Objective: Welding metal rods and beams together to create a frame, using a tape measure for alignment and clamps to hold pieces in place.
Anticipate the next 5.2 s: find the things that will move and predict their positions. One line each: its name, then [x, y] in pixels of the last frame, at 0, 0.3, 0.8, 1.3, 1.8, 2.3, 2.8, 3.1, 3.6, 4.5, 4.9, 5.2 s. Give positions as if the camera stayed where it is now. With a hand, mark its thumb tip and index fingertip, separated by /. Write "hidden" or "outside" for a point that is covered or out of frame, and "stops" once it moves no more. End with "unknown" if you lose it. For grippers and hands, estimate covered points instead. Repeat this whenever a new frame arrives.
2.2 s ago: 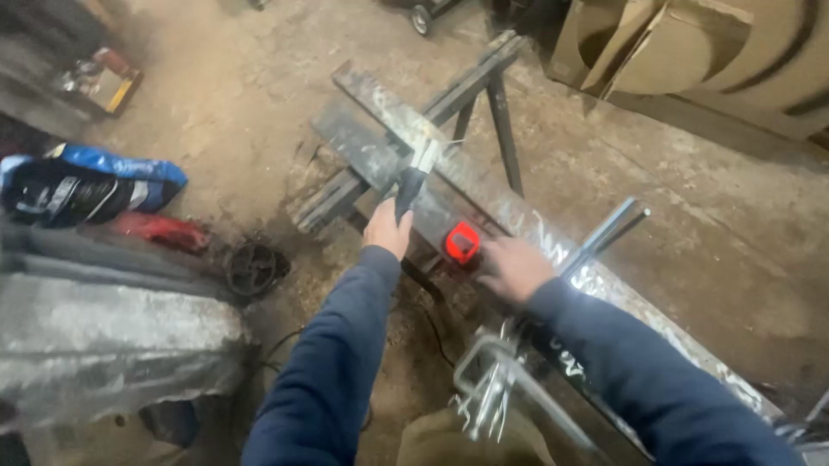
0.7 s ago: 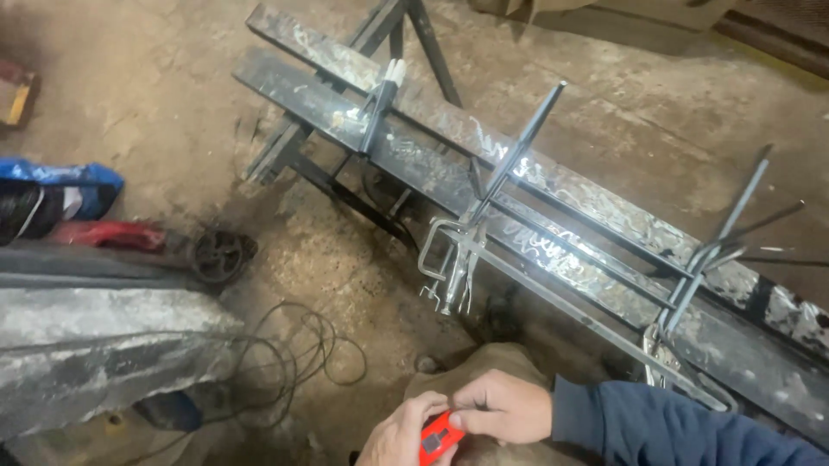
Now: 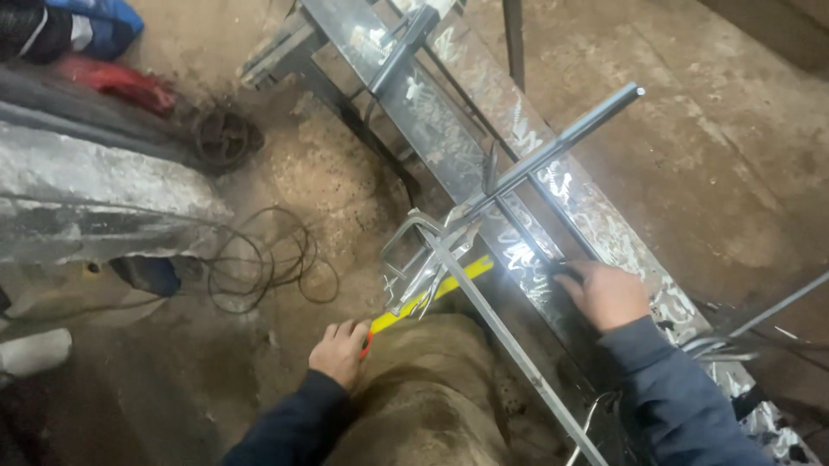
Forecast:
red tape measure with yellow blade: [365, 343] [385, 329] [390, 325] [391, 324] [429, 398] [494, 456] outside outside [481, 454] [317, 389] [328, 395] [331, 398]
left hand: [362, 352]/[368, 327] [389, 328]/[385, 308] [395, 324]/[389, 305] [395, 327]/[391, 304] [437, 399]/[434, 378] [504, 465]/[506, 440] outside/[514, 454] outside/[516, 460] outside/[499, 444] [328, 395]/[331, 375] [339, 404]/[344, 380] [344, 408]/[346, 385]
right hand: [559, 280]/[569, 267] [557, 278]/[563, 267] [558, 281]/[560, 269] [559, 280]/[563, 270] [590, 287]/[594, 278] [599, 290]/[603, 281] [591, 297]/[595, 285] [591, 298]/[596, 286] [592, 301]/[596, 289] [658, 406]/[680, 410] [656, 416]/[682, 412] [653, 418]/[675, 420]

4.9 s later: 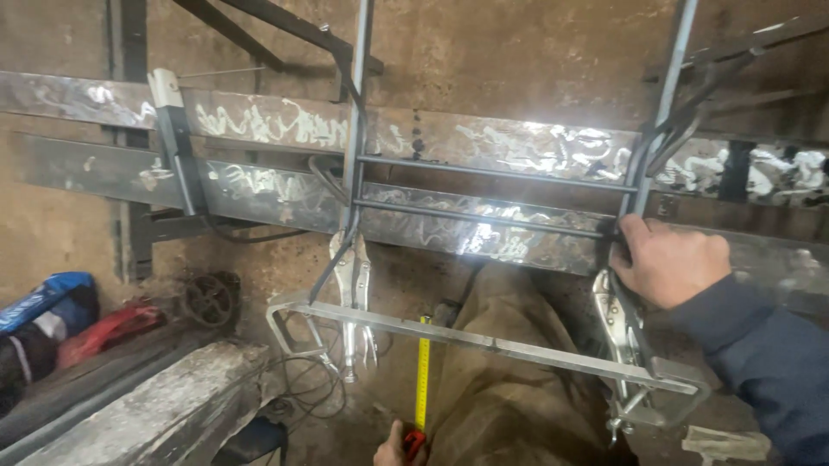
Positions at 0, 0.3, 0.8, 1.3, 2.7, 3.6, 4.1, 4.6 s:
red tape measure with yellow blade: [414, 444] [418, 445] [410, 443] [410, 443] [239, 161] [249, 163] stops
black and white welding electrode holder: [175, 136] [175, 136] [175, 136] [175, 136] [175, 136] [73, 341] outside outside
left hand: [424, 446]/[411, 425] [429, 446]/[414, 428] [425, 444]/[409, 431] [425, 445]/[410, 430] [259, 172]/[217, 139] [100, 359]/[118, 354] outside outside
right hand: [612, 252]/[630, 226] [617, 253]/[636, 235] [609, 252]/[629, 233] [611, 250]/[630, 232] [705, 215]/[710, 204] [546, 223]/[557, 194] [491, 223]/[483, 193] [479, 216]/[484, 197]

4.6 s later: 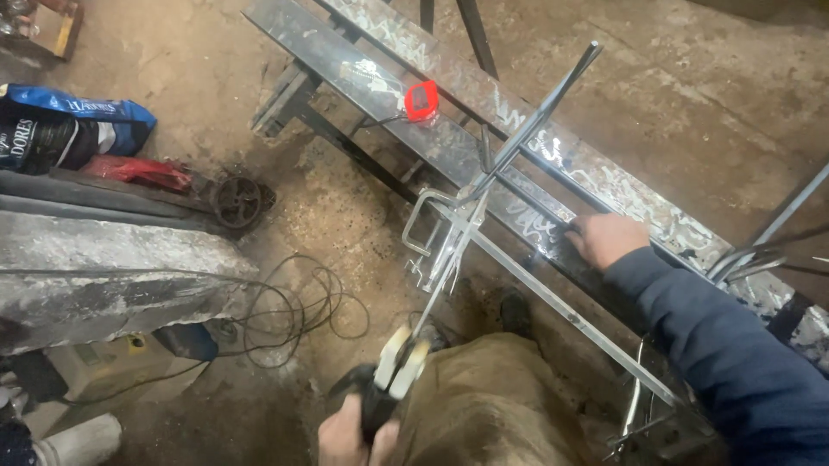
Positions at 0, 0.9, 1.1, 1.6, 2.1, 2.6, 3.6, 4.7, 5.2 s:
black and white welding electrode holder: [382, 395] [423, 385] [429, 384] [448, 350] [455, 336] [457, 333] [460, 346] [462, 331] [464, 329]
right hand: [570, 238]/[579, 229] [572, 233]/[580, 227] [573, 233]/[579, 228] [573, 234]/[580, 228] [574, 234]/[580, 231] [573, 238]/[581, 235] [583, 237]/[590, 243] stops

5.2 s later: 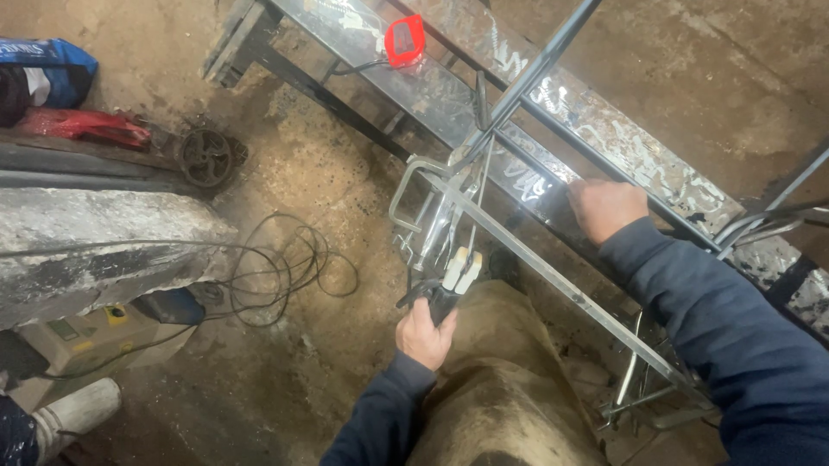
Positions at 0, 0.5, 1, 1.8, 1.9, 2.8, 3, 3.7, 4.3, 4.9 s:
black and white welding electrode holder: [447, 296] [443, 291] [445, 288] [445, 305] [443, 301] [447, 289] [445, 286] [445, 283] [443, 308] [441, 336]
left hand: [455, 312]/[434, 292] [452, 307]/[431, 283] [453, 304]/[432, 287] [453, 318]/[432, 302] [453, 318]/[432, 304] [455, 305]/[436, 293] [455, 300]/[436, 276] [454, 298]/[432, 278] [449, 320]/[431, 304] [447, 348]/[431, 324]

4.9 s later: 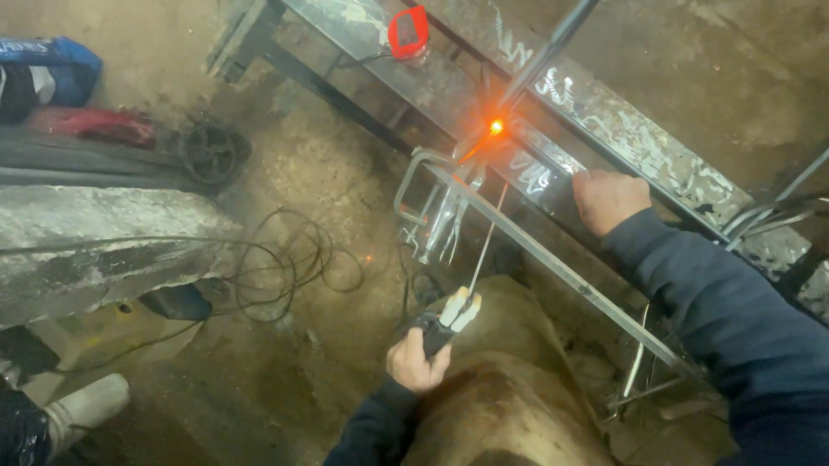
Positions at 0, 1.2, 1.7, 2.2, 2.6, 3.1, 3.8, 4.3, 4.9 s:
red tape measure with yellow blade: [408, 31] [408, 31] [408, 31] [408, 31] [408, 31] [408, 31] outside [306, 131] [361, 329]
black and white welding electrode holder: [440, 333] [378, 395] [352, 397] [342, 393] [250, 245] outside outside stops
left hand: [446, 345]/[430, 322] [389, 405]/[376, 383] [361, 406]/[347, 383] [355, 400]/[341, 377] [280, 264]/[257, 252] outside [421, 20]/outside [316, 120]/[323, 91] [372, 343]/[379, 308]
right hand: [582, 187]/[586, 190] [581, 183]/[592, 174] [600, 190]/[612, 187] [594, 190]/[604, 187] [591, 217]/[601, 200] [633, 240]/[660, 229] [638, 262]/[659, 247] [489, 267]/[491, 249] [446, 284]/[443, 294]

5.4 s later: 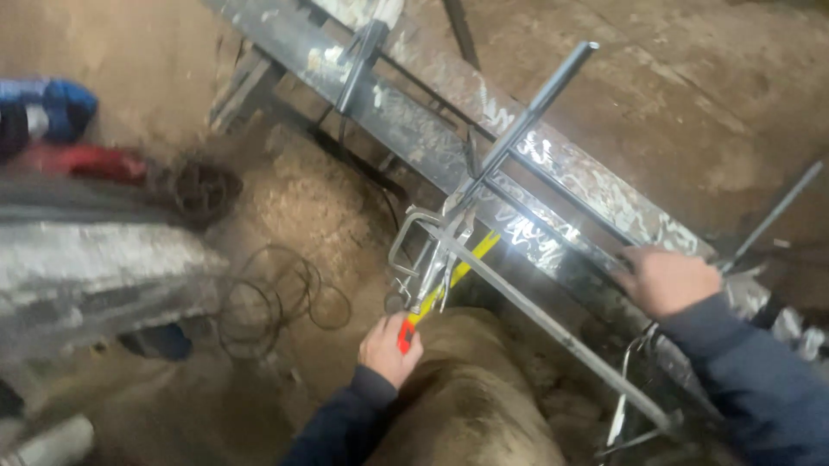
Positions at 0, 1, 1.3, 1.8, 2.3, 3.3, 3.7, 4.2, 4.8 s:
red tape measure with yellow blade: [405, 337] [433, 326] [438, 326] [450, 351] [453, 365] [543, 374] [552, 372] [557, 367] [402, 382]
left hand: [415, 336]/[405, 317] [452, 329]/[431, 310] [454, 330]/[437, 312] [461, 344]/[451, 324] [465, 364]/[455, 343] [552, 369]/[533, 355] [560, 366]/[540, 351] [565, 362]/[544, 348] [415, 376]/[375, 370]
right hand: [611, 280]/[625, 260] [606, 266]/[609, 254] [612, 272]/[616, 260] [718, 245]/[734, 234] [720, 252]/[733, 242] [599, 239]/[601, 226] [601, 235]/[600, 220] [600, 229]/[598, 217] [580, 217]/[578, 200]

